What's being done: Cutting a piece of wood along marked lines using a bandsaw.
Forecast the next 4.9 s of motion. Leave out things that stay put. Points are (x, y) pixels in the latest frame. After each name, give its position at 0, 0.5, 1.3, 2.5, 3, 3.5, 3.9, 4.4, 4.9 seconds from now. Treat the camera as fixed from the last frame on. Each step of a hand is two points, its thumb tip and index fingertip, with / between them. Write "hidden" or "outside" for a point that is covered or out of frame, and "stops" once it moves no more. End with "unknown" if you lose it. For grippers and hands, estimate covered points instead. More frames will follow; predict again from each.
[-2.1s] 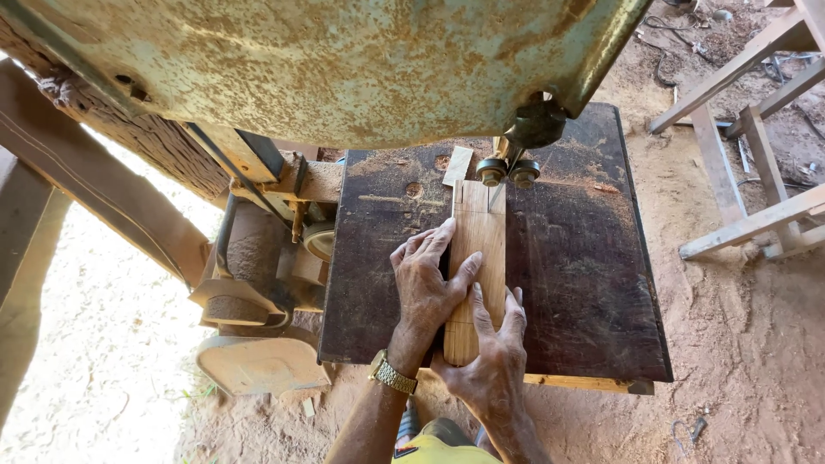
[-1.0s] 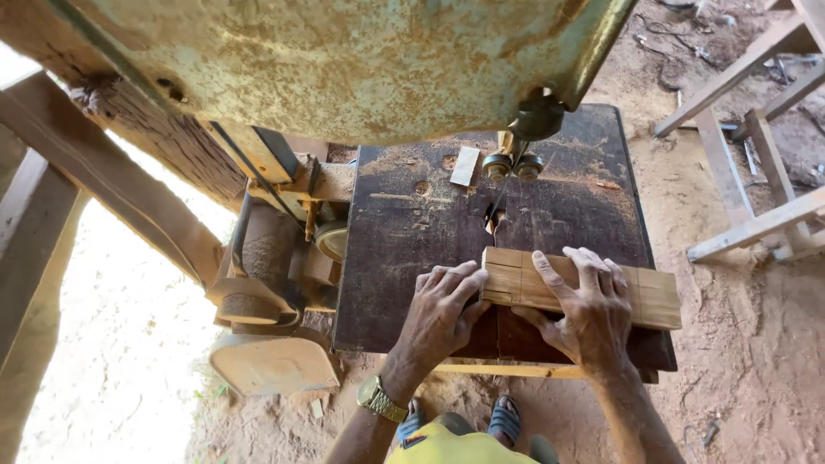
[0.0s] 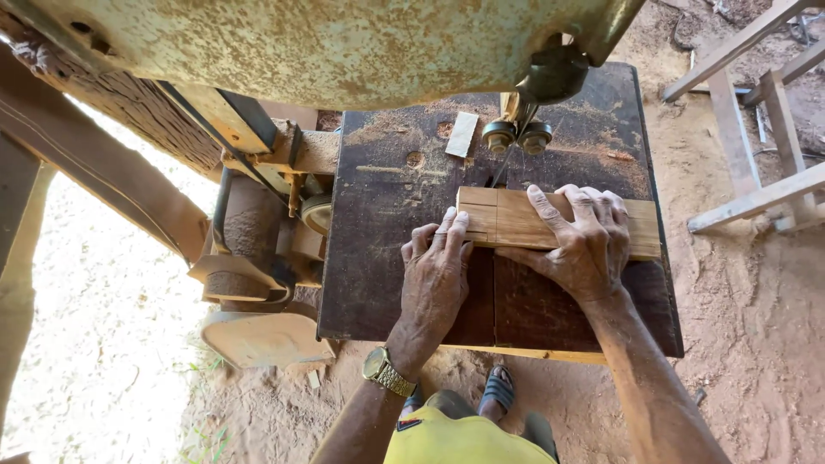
marked wooden board: (558, 223) (558, 219) (557, 219) (555, 213) (553, 212) (553, 209) (552, 205) (573, 259) (577, 275)
thick wooden offcut block: hidden hidden hidden hidden hidden hidden hidden (472, 171) (455, 157)
left hand: (469, 247)/(466, 215) (469, 245)/(465, 215) (469, 243)/(466, 212) (467, 238)/(464, 209) (467, 233)/(464, 204) (467, 227)/(465, 199) (466, 222)/(464, 194) (453, 262)/(447, 246) (440, 169)/(434, 160)
right hand: (504, 249)/(529, 189) (502, 248)/(528, 188) (503, 245)/(530, 186) (505, 241)/(529, 183) (502, 238)/(527, 181) (503, 234)/(527, 178) (503, 229)/(527, 173) (527, 282)/(553, 225) (532, 307)/(551, 241)

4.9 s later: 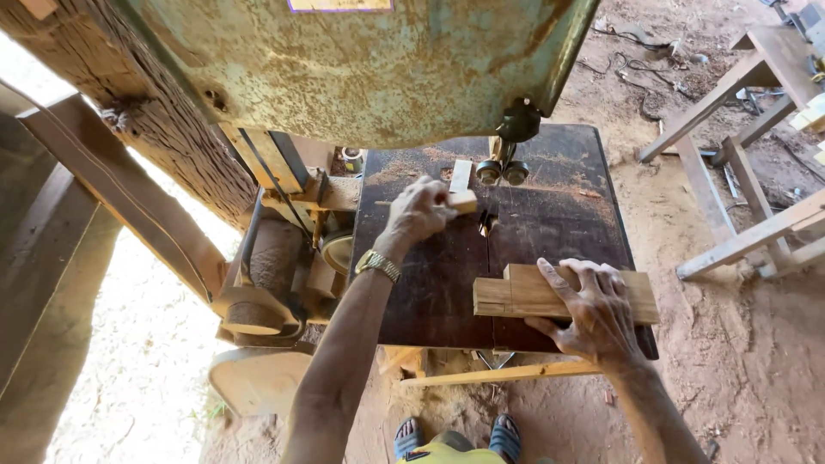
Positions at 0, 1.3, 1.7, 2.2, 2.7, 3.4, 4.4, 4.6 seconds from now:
marked wooden board: (565, 294) (449, 287) (451, 284) (445, 295) (436, 267) (438, 251) stops
thick wooden offcut block: (462, 201) (425, 197) (473, 431) hidden hidden hidden hidden hidden
left hand: (450, 211)/(444, 204) (437, 218)/(418, 194) (471, 428)/(468, 420) (510, 418)/(490, 380) (472, 303)/(453, 238) (470, 286)/(459, 228) stops
right hand: (529, 323)/(542, 267) (519, 307)/(534, 279) (540, 310)/(547, 270) (517, 316)/(527, 281) (503, 279)/(510, 260) (503, 263)/(508, 245) stops

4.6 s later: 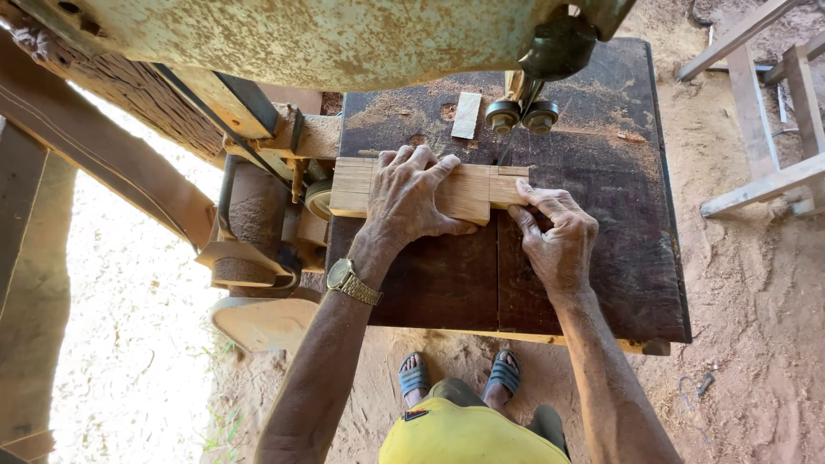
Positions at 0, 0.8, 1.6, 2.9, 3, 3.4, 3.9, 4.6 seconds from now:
marked wooden board: (429, 189) (428, 188) (422, 192) (493, 290) (488, 281) (480, 267) (481, 259) (479, 257)
left hand: (465, 233)/(455, 164) (465, 230)/(454, 161) (458, 233)/(450, 167) (481, 265)/(454, 232) (515, 290)/(454, 224) (510, 284)/(458, 211) (505, 274)/(456, 205) (508, 271)/(457, 202)
right hand: (507, 208)/(517, 185) (508, 204)/(517, 182) (537, 205)/(554, 170) (454, 364)/(541, 314) (450, 356)/(528, 303) (435, 344)/(510, 288) (430, 342)/(505, 286) (432, 339)/(507, 282)

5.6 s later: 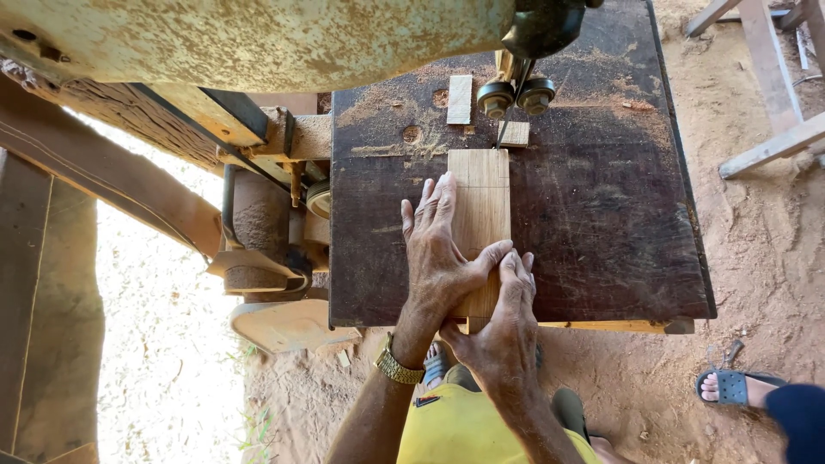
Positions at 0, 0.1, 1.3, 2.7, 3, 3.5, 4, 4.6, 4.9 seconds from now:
marked wooden board: (480, 236) (479, 236) (480, 229) (479, 225) (479, 223) (477, 221) (476, 215) (476, 214) (492, 278)
left hand: (506, 248)/(450, 180) (505, 248)/(450, 180) (507, 240)/(452, 173) (506, 233)/(452, 170) (506, 231)/(452, 168) (504, 228)/(452, 166) (499, 224)/(449, 162) (502, 222)/(447, 155) (523, 280)/(449, 215)
right hand: (438, 325)/(507, 259) (438, 325)/(507, 259) (442, 318)/(509, 250) (438, 313)/(506, 244) (440, 313)/(507, 242) (436, 307)/(503, 239) (435, 300)/(499, 234) (439, 297)/(500, 229) (451, 366)/(529, 291)

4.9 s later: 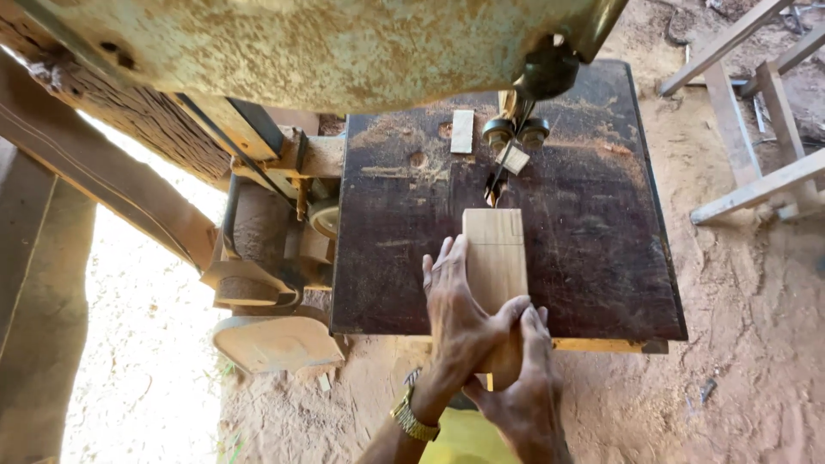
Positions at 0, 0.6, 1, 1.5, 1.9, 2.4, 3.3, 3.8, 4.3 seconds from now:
marked wooden board: (498, 294) (517, 265) (516, 261) (515, 258) (514, 256) (513, 253) (515, 245) stops
left hand: (526, 296)/(463, 233) (542, 272)/(486, 216) (540, 269)/(486, 214) (539, 265)/(487, 209) (539, 263)/(487, 207) (537, 259)/(486, 204) (538, 251)/(486, 199) (537, 247)/(486, 196) (537, 244)/(487, 193)
right hand: (454, 377)/(530, 309) (477, 346)/(545, 284) (479, 340)/(542, 281) (477, 340)/(542, 279) (477, 338)/(542, 276) (479, 334)/(542, 272) (476, 325)/(542, 265) (476, 323)/(541, 261) (477, 321)/(540, 258)

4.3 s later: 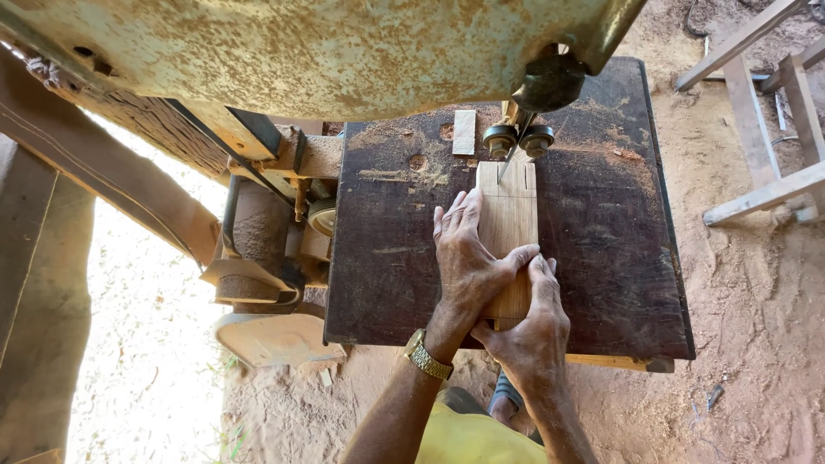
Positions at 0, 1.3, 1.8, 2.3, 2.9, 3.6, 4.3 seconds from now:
marked wooden board: (508, 244) (506, 234) (510, 231) (518, 334) (571, 240) (569, 218) (569, 216)
left hand: (532, 249)/(480, 194) (532, 238)/(477, 184) (542, 238)/(482, 175) (490, 335)/(457, 254) (482, 272)/(478, 216) (482, 251)/(477, 203) (482, 246)/(478, 199)
right hand: (469, 327)/(535, 262) (469, 316)/(535, 251) (480, 310)/(536, 246) (528, 416)/(562, 336) (520, 269)/(556, 204) (538, 234)/(550, 186) (541, 228)/(552, 183)

